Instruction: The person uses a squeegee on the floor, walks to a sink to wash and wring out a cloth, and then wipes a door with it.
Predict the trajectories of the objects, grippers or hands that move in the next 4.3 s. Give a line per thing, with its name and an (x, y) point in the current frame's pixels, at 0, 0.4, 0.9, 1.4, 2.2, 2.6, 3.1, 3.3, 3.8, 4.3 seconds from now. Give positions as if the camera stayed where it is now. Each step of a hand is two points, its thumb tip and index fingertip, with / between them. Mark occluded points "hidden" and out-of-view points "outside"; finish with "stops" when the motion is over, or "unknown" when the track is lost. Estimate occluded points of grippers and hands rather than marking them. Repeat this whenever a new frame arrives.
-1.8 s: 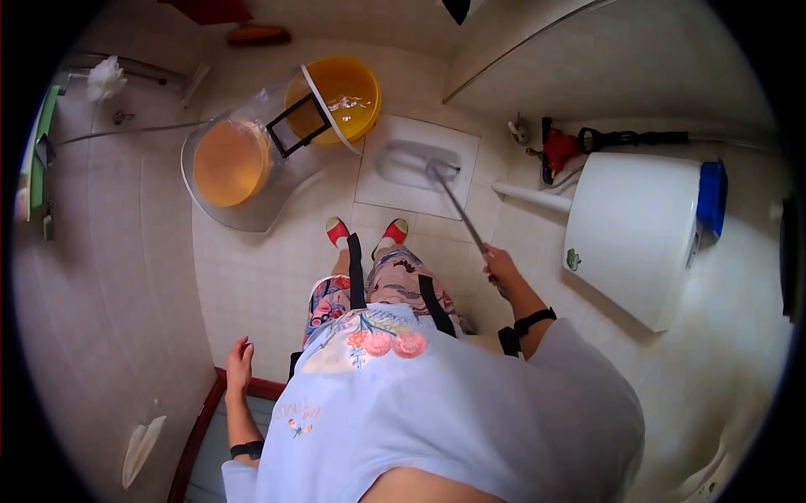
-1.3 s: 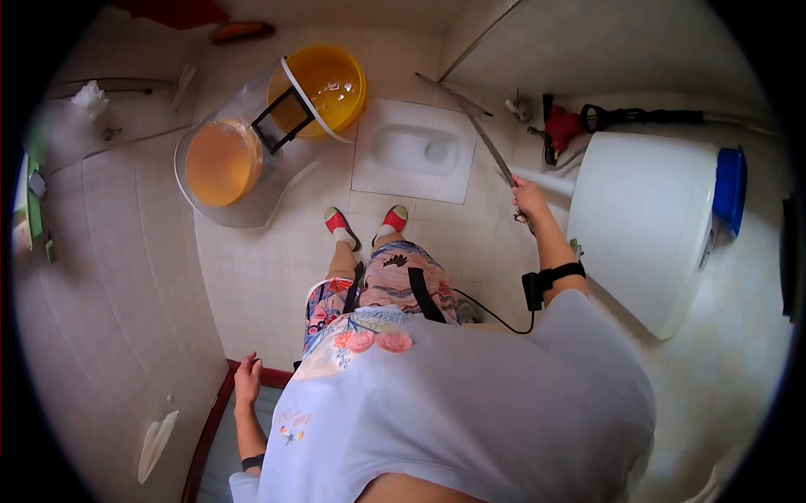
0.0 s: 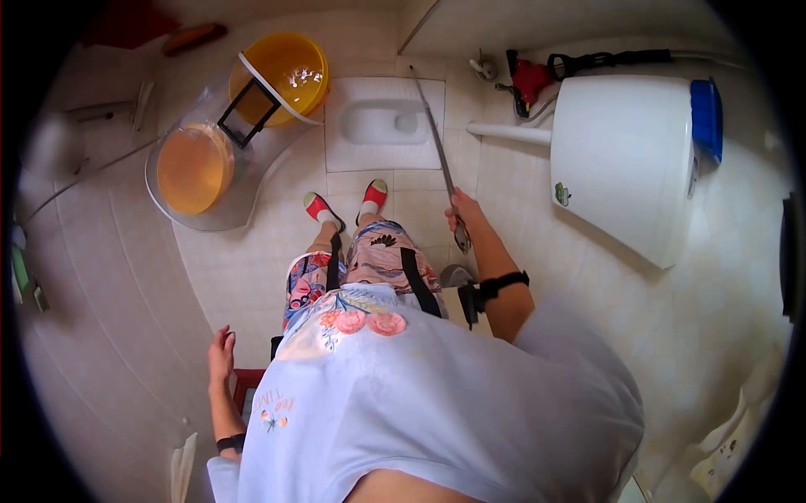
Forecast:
long-handled floor squeegee: (438, 145) (431, 169) (413, 190) (399, 196) (372, 294) (399, 197) (443, 216) (479, 249) (492, 264) (453, 257)
left hand: (232, 335)/(228, 327) (216, 323)/(214, 315) (179, 284)/(179, 275) (182, 272)/(182, 264) (212, 329)/(210, 320) (203, 322)/(201, 313) (191, 262)/(190, 253) (210, 255)/(210, 243) (243, 295)/(239, 283) (258, 307)/(251, 294)
right hand: (454, 195)/(456, 186) (429, 212)/(435, 205) (403, 222)/(405, 228) (387, 214)/(385, 221) (362, 362)/(369, 352) (399, 258)/(403, 247) (478, 281)/(475, 269) (516, 289)/(512, 285) (529, 295)/(530, 292) (505, 232)/(505, 232)

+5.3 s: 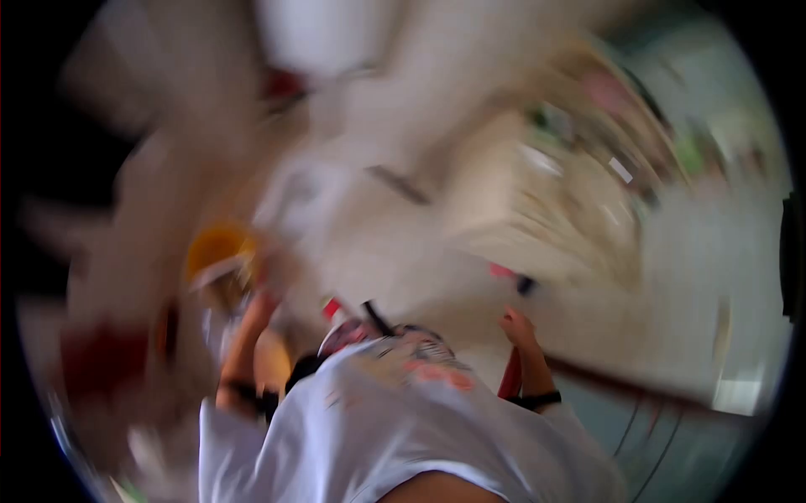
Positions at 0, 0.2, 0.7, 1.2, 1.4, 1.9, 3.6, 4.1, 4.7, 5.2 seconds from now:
red-framed frosted glass door: (636, 434) (636, 434) (625, 451) (619, 440) (576, 448) (528, 496) hidden hidden hidden hidden
left hand: (279, 301)/(276, 293) (310, 280)/(310, 272) (434, 330)/(431, 315) (476, 320)/(473, 307) (481, 294)/(479, 284) (541, 320)/(539, 316) (607, 325)/(603, 322) (653, 293)/(650, 285) (659, 278)/(657, 275) (673, 298)/(671, 297)
right hand: (496, 319)/(506, 304) (560, 375)/(579, 374) (633, 416)/(632, 417) (620, 434)/(617, 434) (572, 470)/(569, 471) (484, 481)/(482, 478) (607, 382)/(604, 383) (622, 355)/(621, 356) (650, 335)/(649, 334) (655, 337)/(654, 337)

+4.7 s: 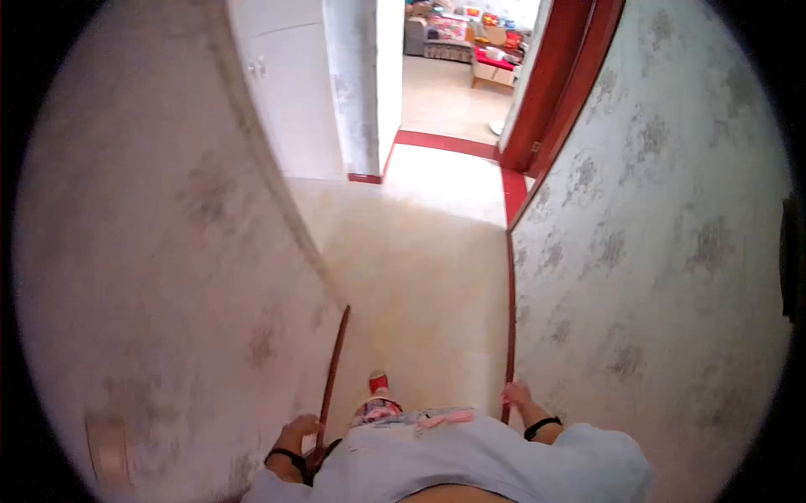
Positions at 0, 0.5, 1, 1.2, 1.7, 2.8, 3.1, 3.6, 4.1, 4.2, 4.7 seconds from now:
left hand: (325, 425)/(318, 420) (383, 207)/(382, 211) (380, 163)/(375, 170) (418, 85)/(417, 87) (410, 89)/(406, 93) (386, 53)/(386, 56) (362, 32)/(356, 34) (342, 38)/(339, 41) (301, 34)/(299, 36) (291, 36)/(289, 38) (276, 48)/(276, 51)
right hand: (503, 392)/(502, 396) (511, 297)/(510, 305) (499, 150)/(501, 151) (507, 148)/(507, 153) (480, 66)/(479, 67) (409, 25)/(408, 26) (408, 37)/(410, 38) (349, 27)/(349, 28) (333, 26)/(334, 25) (323, 29)/(324, 29) (262, 40)/(261, 41)

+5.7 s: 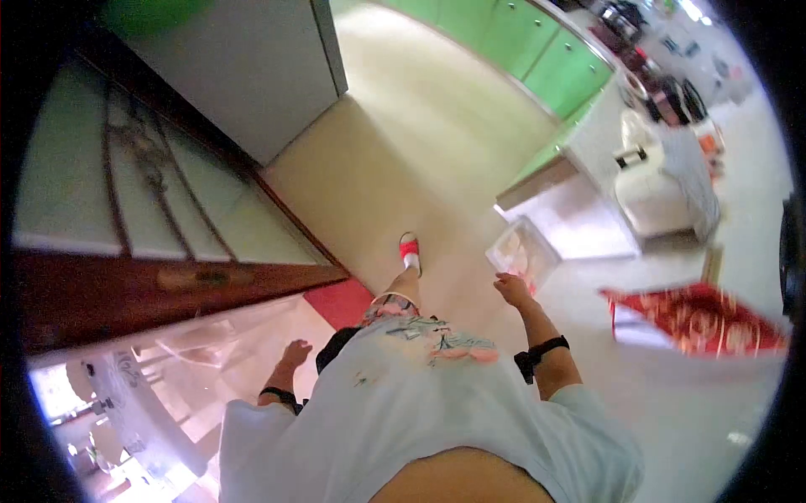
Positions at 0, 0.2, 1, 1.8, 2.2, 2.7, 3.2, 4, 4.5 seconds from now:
left hand: (310, 348)/(308, 340) (333, 281)/(330, 277) outside outside outside outside outside outside outside
right hand: (494, 284)/(496, 276) (514, 225)/(514, 225) outside outside outside outside outside outside outside

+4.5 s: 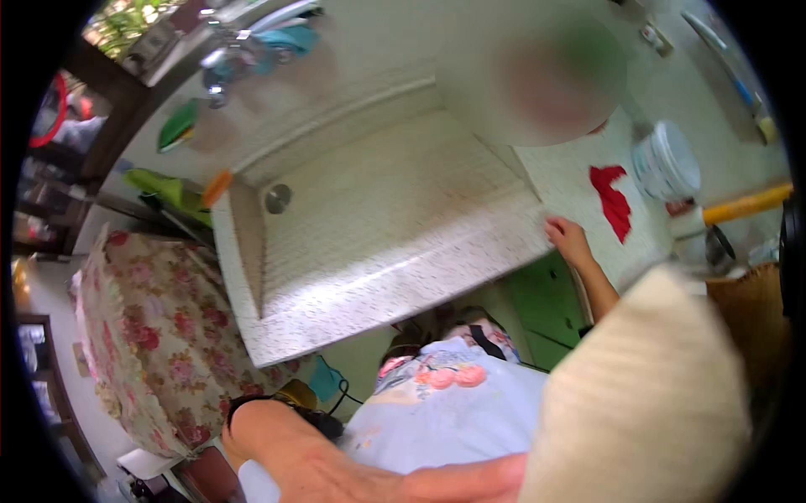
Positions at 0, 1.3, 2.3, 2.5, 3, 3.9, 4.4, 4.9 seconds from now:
beige paper tissue: (642, 396) (701, 340) (82, 417) (109, 402) (119, 394) stops
left hand: (423, 453)/(437, 434) (460, 430)/(481, 407) (83, 437)/(76, 432) (112, 408)/(104, 400) unknown
right hand: (547, 227)/(548, 222) (412, 209)/(404, 198) (376, 198)/(367, 190) (352, 207)/(346, 199) (297, 190)/(303, 177) (382, 225)/(390, 219) (368, 221)/(378, 208) (386, 218)/(394, 218)

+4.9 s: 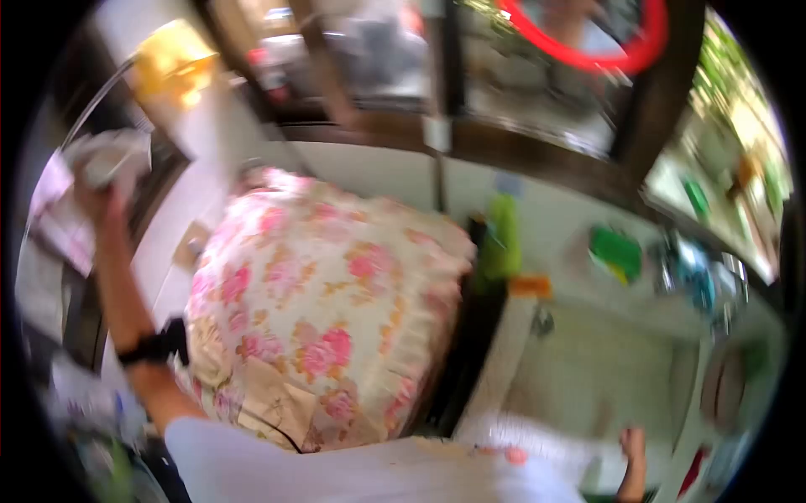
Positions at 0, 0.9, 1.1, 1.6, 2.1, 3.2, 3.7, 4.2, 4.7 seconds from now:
small white cloth: (113, 161) (649, 389) (662, 379) (646, 350) (642, 340) (642, 365) (676, 345) (658, 390) (676, 365)
left hand: (88, 157)/(90, 149) (660, 379)/(650, 374) (616, 353)/(614, 335) (637, 360)/(641, 347) (612, 348)/(619, 337) (641, 388)/(651, 360) (638, 380)/(634, 372) (655, 361)/(649, 368) (677, 363)/(677, 362)
right hand: (623, 433)/(625, 434) (663, 440)/(664, 432) (670, 423)/(672, 414) (641, 361)/(644, 349) (652, 356)/(654, 344) (646, 377)/(644, 373) (706, 338)/(704, 329) (667, 395)/(662, 383) (685, 352)/(674, 346)

